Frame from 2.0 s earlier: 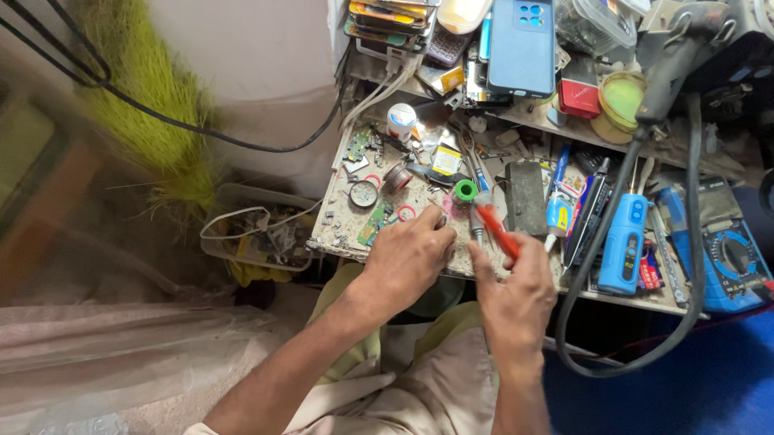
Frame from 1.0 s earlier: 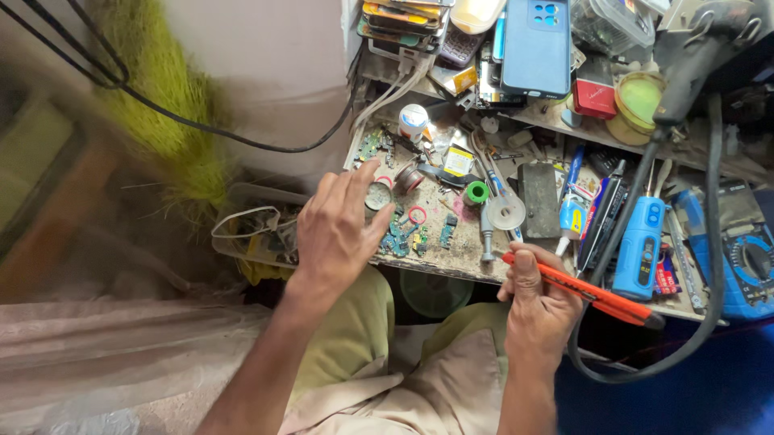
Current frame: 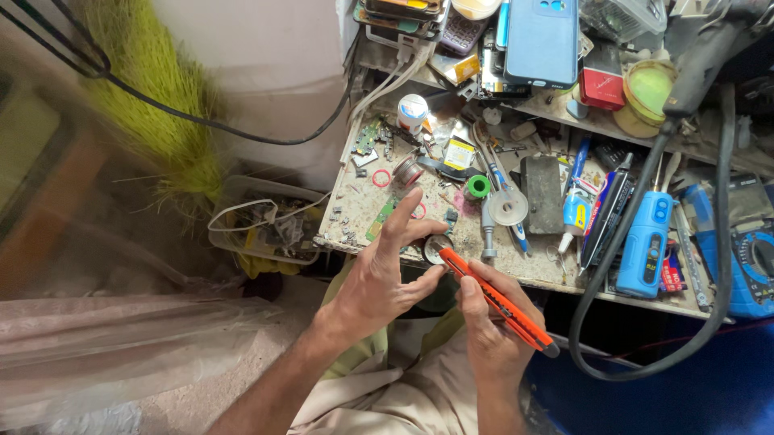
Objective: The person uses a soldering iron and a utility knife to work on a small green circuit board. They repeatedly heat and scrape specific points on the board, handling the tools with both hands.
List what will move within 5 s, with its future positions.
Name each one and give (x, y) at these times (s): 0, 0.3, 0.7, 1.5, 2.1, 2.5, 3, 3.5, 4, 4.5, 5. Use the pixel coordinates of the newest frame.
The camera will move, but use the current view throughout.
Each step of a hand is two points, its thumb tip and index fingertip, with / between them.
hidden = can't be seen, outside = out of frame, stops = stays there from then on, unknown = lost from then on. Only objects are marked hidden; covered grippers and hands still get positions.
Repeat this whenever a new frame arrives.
orange utility knife: (496, 301) (495, 299) (496, 303) (532, 298) (550, 315) (547, 317) (527, 312) (526, 312) (561, 313) (587, 231) (568, 208)
small round metal tin: (437, 249) (437, 253) (437, 255) (379, 202) stops
left hand: (443, 269)/(411, 191) (442, 275)/(405, 185) (438, 278)/(399, 181) (385, 219)/(381, 156) (455, 243)/(463, 239) (476, 243)/(475, 241) (467, 245)/(478, 247) (468, 246)/(478, 248) (466, 245)/(469, 247) (458, 247)/(449, 244) (415, 204)/(405, 181)
right hand: (470, 282)/(475, 264) (468, 281)/(475, 265) (469, 285)/(474, 268) (507, 283)/(517, 265) (538, 310)/(537, 286) (534, 314)/(534, 289) (511, 317)/(523, 291) (509, 315)/(519, 290) (544, 312)/(550, 290) (569, 226)/(584, 215) (557, 204)/(585, 191)

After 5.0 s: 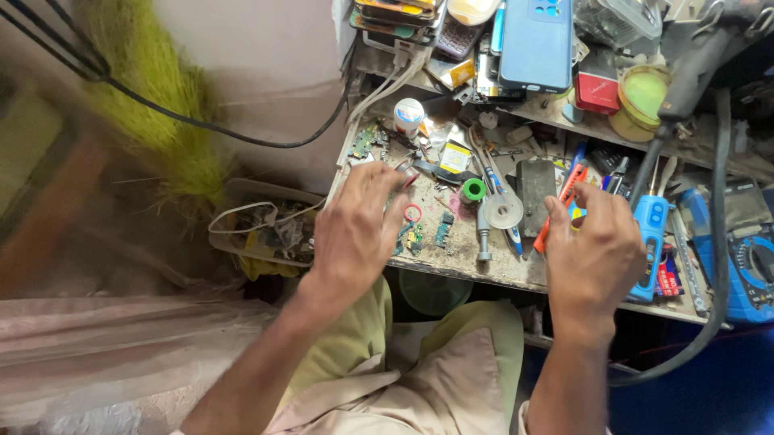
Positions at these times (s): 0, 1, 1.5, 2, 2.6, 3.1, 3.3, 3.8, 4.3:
pink wire spool: (406, 176) (404, 166) (397, 154) stops
green wire spool: (473, 190) (480, 184) (442, 181) (403, 179) (394, 184) (394, 179) (402, 195) (398, 206) (400, 187)
left hand: (407, 204)/(398, 182) (399, 185)/(396, 161) (398, 181)/(392, 157) (381, 187)/(379, 171) (279, 217)/(271, 200) (413, 188)/(384, 168) (411, 205)/(393, 181) (389, 220)/(396, 187) (397, 197)/(396, 170)
right hand: (549, 204)/(578, 191) (467, 195)/(492, 175) (429, 178)/(459, 179) (403, 195)/(415, 165) (474, 255)/(501, 243) (462, 230)/(471, 218) (436, 219)/(446, 189) (439, 193)/(438, 187) (470, 189)/(471, 179)

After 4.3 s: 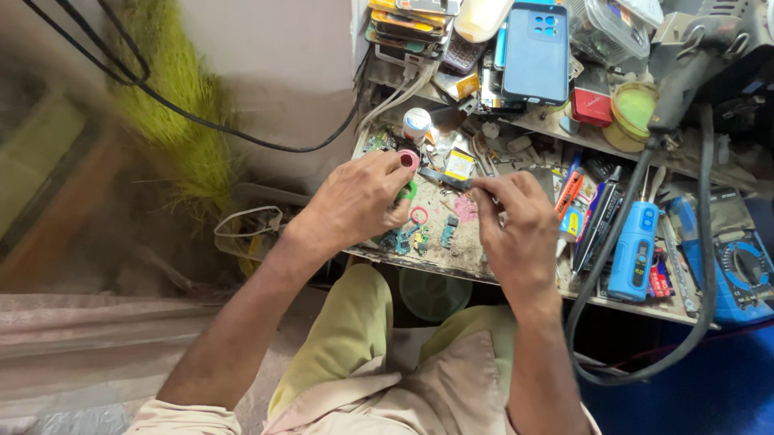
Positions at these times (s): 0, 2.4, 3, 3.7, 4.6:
orange utility knife: (567, 196) (567, 196) (567, 196) (565, 230) (479, 282)
blue-handled soldering iron: hidden hidden (9, 197) (394, 329) (407, 322)
left hand: (407, 200)/(407, 174) (342, 215)/(344, 199) (211, 289)/(201, 267) (395, 358)/(384, 348) (401, 344)/(406, 347)

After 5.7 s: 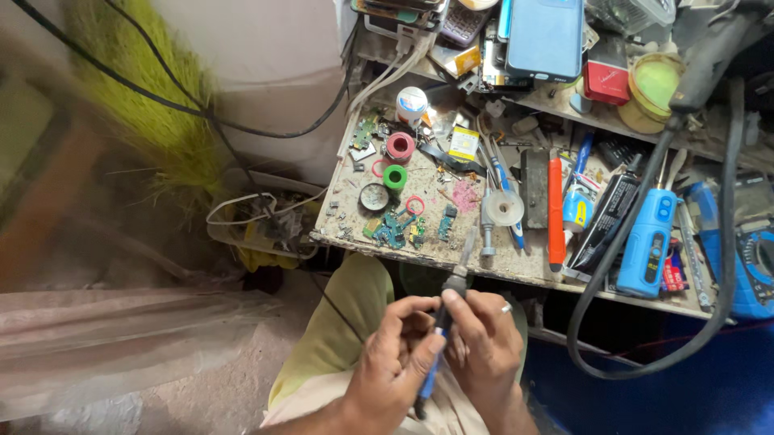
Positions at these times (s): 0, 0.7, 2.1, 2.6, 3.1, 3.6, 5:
blue-handled soldering iron: (445, 317) (456, 262) (455, 261) (530, 316) (554, 334) (624, 374) (623, 371)
metal tweezers: hidden hidden hidden hidden (496, 155) (508, 158) (433, 237)
left hand: (436, 339)/(430, 302) (408, 195)/(402, 171) (405, 194)/(401, 173) (411, 197)/(406, 174) (445, 249)/(449, 236) (478, 191)/(504, 176) (372, 187)/(379, 178)
right hand: (447, 316)/(450, 293) (445, 245)/(458, 226) (440, 241)/(452, 220) (509, 292)/(526, 278) (530, 316)/(536, 304) (616, 374)/(617, 358) (616, 366)/(617, 342)

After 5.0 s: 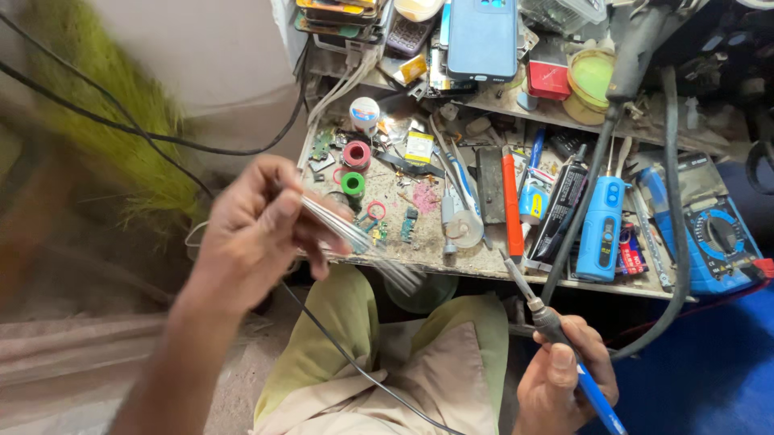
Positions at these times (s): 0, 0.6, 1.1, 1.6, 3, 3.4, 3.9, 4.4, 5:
blue-handled soldering iron: (568, 356) (499, 336) (491, 333) (485, 333) (490, 333) (478, 336) stops
metal tweezers: (357, 237) (333, 218) (365, 234) stops
left hand: (289, 193)/(300, 185) (344, 227)/(351, 218) (376, 240)/(376, 232) stops
right hand: (561, 351)/(563, 329) (481, 315)/(487, 305) (477, 317)/(480, 305) (470, 319)/(474, 303) (476, 318)/(482, 303) (464, 318)/(469, 307) stops

